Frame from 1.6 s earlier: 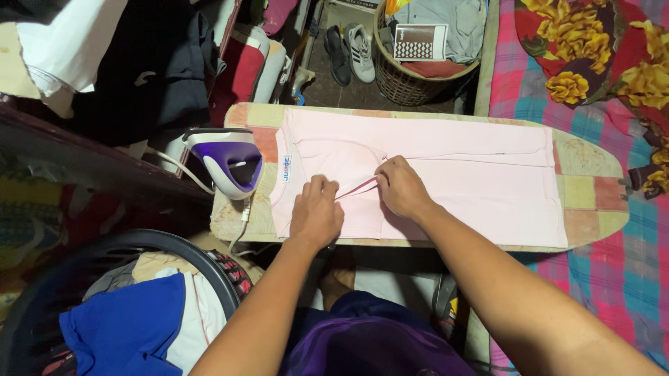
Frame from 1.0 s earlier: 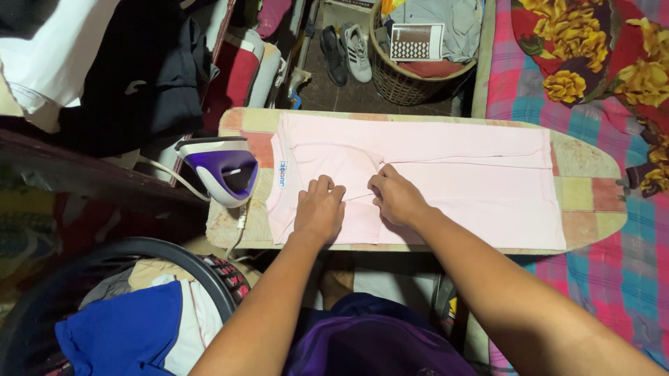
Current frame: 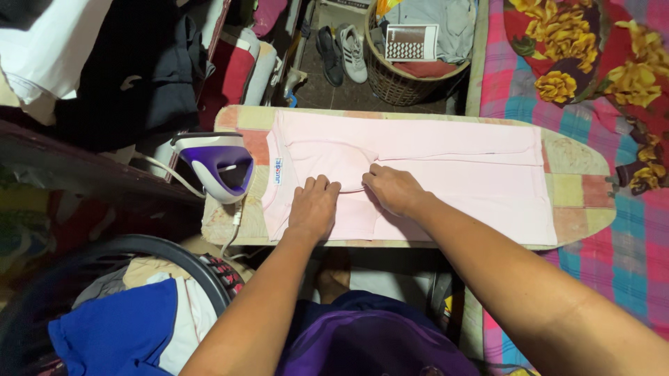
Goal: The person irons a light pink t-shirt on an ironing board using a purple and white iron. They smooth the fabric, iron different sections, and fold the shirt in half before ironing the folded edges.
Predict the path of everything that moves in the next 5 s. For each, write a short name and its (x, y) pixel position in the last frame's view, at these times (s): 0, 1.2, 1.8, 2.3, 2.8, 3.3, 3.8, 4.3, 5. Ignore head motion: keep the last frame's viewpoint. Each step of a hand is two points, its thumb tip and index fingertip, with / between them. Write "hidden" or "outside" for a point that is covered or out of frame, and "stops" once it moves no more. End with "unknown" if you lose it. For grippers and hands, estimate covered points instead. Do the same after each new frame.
light pink t-shirt: (415, 175) (415, 186) (416, 183) (410, 189) (403, 191) (411, 188) (423, 194) stops
left hand: (329, 201)/(337, 188) (324, 205)/(334, 194) (307, 189)/(306, 181) (297, 137)/(296, 128) (301, 115)/(297, 111) (307, 114)/(303, 106) (305, 160)/(316, 136) (306, 177)/(313, 147) (268, 198)/(217, 189)
right hand: (372, 193)/(372, 188) (369, 191)/(369, 188) (367, 180)/(366, 178) (362, 135)/(360, 131) (361, 121)/(363, 116) (364, 124)/(360, 117) (376, 168)/(369, 145) (369, 180)/(367, 153) (363, 230)/(359, 200)

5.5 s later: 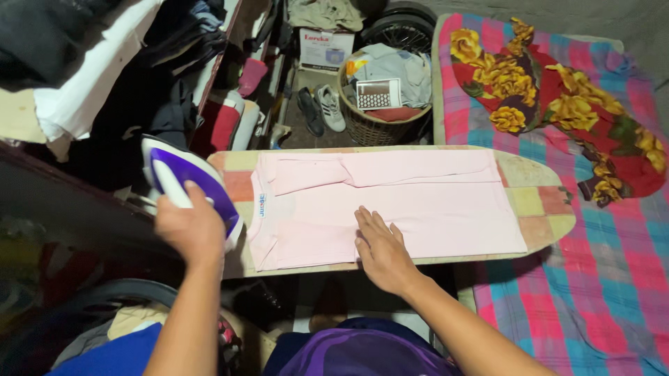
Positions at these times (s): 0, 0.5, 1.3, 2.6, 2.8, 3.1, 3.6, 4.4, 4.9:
purple and white iron: (192, 188) (287, 190) (322, 184) (302, 173) (308, 173) (310, 176) (310, 178) (329, 176) (326, 169)
left hand: (194, 182)/(190, 195) (294, 171)/(296, 179) (265, 185)/(261, 182) (268, 191)/(264, 179) (267, 192)/(264, 179) (265, 196)/(265, 180) (265, 199)/(264, 180) (264, 196)/(271, 173) (263, 195)/(269, 171)
right hand: (360, 241)/(359, 211) (336, 229)/(347, 184) (327, 173)/(327, 161) (304, 170)/(307, 161) (309, 172)/(311, 163) (309, 178)/(309, 167) (306, 183)/(303, 173) (328, 164)/(334, 156) (320, 164)/(326, 155)

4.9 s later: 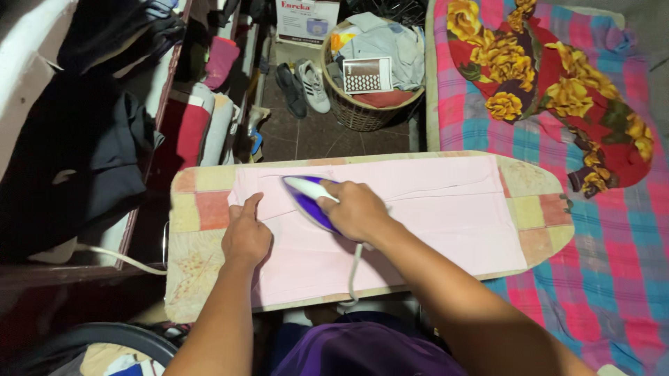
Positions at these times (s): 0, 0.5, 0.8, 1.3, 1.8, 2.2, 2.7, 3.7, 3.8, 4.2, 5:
purple and white iron: (327, 204) (373, 215) (333, 209) (374, 221) (316, 211) (347, 217) (341, 216) (304, 212) (315, 214) (348, 217) (318, 203)
left hand: (254, 225)/(260, 195) (261, 228)/(264, 198) (260, 228)/(263, 199) (256, 229)/(259, 200) (264, 215)/(262, 196) (249, 225)/(251, 204) (256, 221)/(260, 199) stops
right hand: (321, 202)/(327, 184) (374, 209)/(379, 193) (330, 211)/(334, 191) (375, 217)/(380, 199) (316, 207)/(320, 190) (346, 213)/(350, 196) (341, 211)/(346, 194) (304, 204)/(309, 188) (316, 207)/(316, 193) (347, 210)/(351, 194) (316, 202)/(319, 186)

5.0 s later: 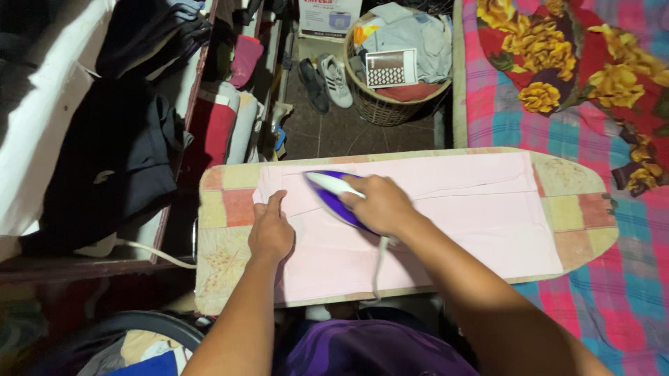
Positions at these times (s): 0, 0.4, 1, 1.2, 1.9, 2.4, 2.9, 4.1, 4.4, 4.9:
purple and white iron: (345, 198) (351, 196) (342, 190) (369, 199) (387, 205) (366, 213) (356, 215) (378, 239) (381, 258) (330, 290)
left hand: (282, 215)/(285, 193) (280, 218)/(282, 196) (286, 213)/(288, 191) (273, 223)/(275, 201) (284, 217)/(287, 194) (286, 222)/(292, 194) (265, 231)/(283, 196) (285, 222)/(284, 193) (355, 203)/(356, 202) (298, 246)/(287, 231)
right hand: (344, 198)/(346, 181) (349, 191)/(353, 174) (337, 181)/(342, 163) (370, 189)/(374, 172) (382, 208)/(386, 188) (355, 218)/(354, 197) (348, 219)/(345, 199) (374, 220)/(371, 200) (369, 242)/(373, 210) (368, 286)/(363, 241)

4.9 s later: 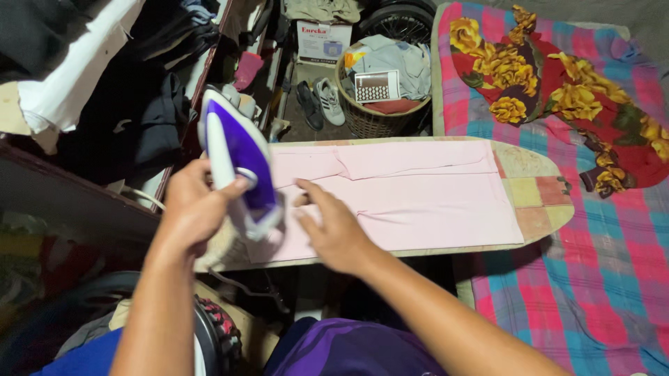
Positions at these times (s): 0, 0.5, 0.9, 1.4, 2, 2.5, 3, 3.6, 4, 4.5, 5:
light pink t-shirt: (382, 201) (382, 201) (382, 201) (382, 201) (382, 201) (364, 212) (346, 208) (342, 206) (363, 211) (380, 208) (387, 211)
purple and white iron: (239, 162) (199, 182) (189, 186) (166, 210) stops
left hand: (244, 182)/(237, 173) (210, 204)/(195, 196) (204, 215)/(173, 204) (241, 256)/(219, 254) (422, 223)/(421, 222) (436, 175)/(432, 176) (442, 164)/(432, 161) (432, 165)/(427, 159) (440, 157)/(435, 156) (438, 158)/(440, 157) (434, 157)/(433, 152)
right hand: (300, 217)/(300, 184) (389, 235)/(389, 220) (436, 254)/(437, 240) (488, 243)/(492, 235) (452, 228)/(474, 214) (454, 234)/(474, 220) (453, 236)/(464, 240) (456, 234)/(459, 235) (474, 231)/(473, 234) (473, 232)/(487, 217) (479, 224)/(478, 208)

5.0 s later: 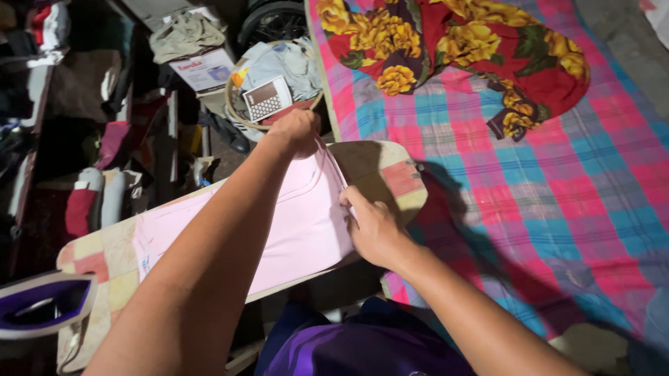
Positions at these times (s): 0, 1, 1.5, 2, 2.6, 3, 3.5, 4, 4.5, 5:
light pink t-shirt: (251, 232) (209, 243) (199, 238) (214, 232) (207, 235) (186, 244) (219, 241) (224, 241) (215, 236) (210, 242)
left hand: (314, 142)/(314, 136) (233, 160)/(232, 150) (174, 195)/(182, 187) (159, 217)/(169, 203) (151, 217)/(160, 209) (156, 286)/(149, 276) (183, 305)/(170, 303) (186, 305)/(175, 296) (249, 291)/(248, 274) (252, 285)/(248, 272)
right hand: (349, 217)/(343, 200) (240, 258)/(237, 251) (182, 296)/(173, 284) (178, 317)/(173, 298) (162, 339)/(155, 311) (253, 291)/(250, 271) (303, 276)/(299, 272) (291, 290)/(279, 274) (295, 270)/(286, 265) (284, 266)/(283, 263)

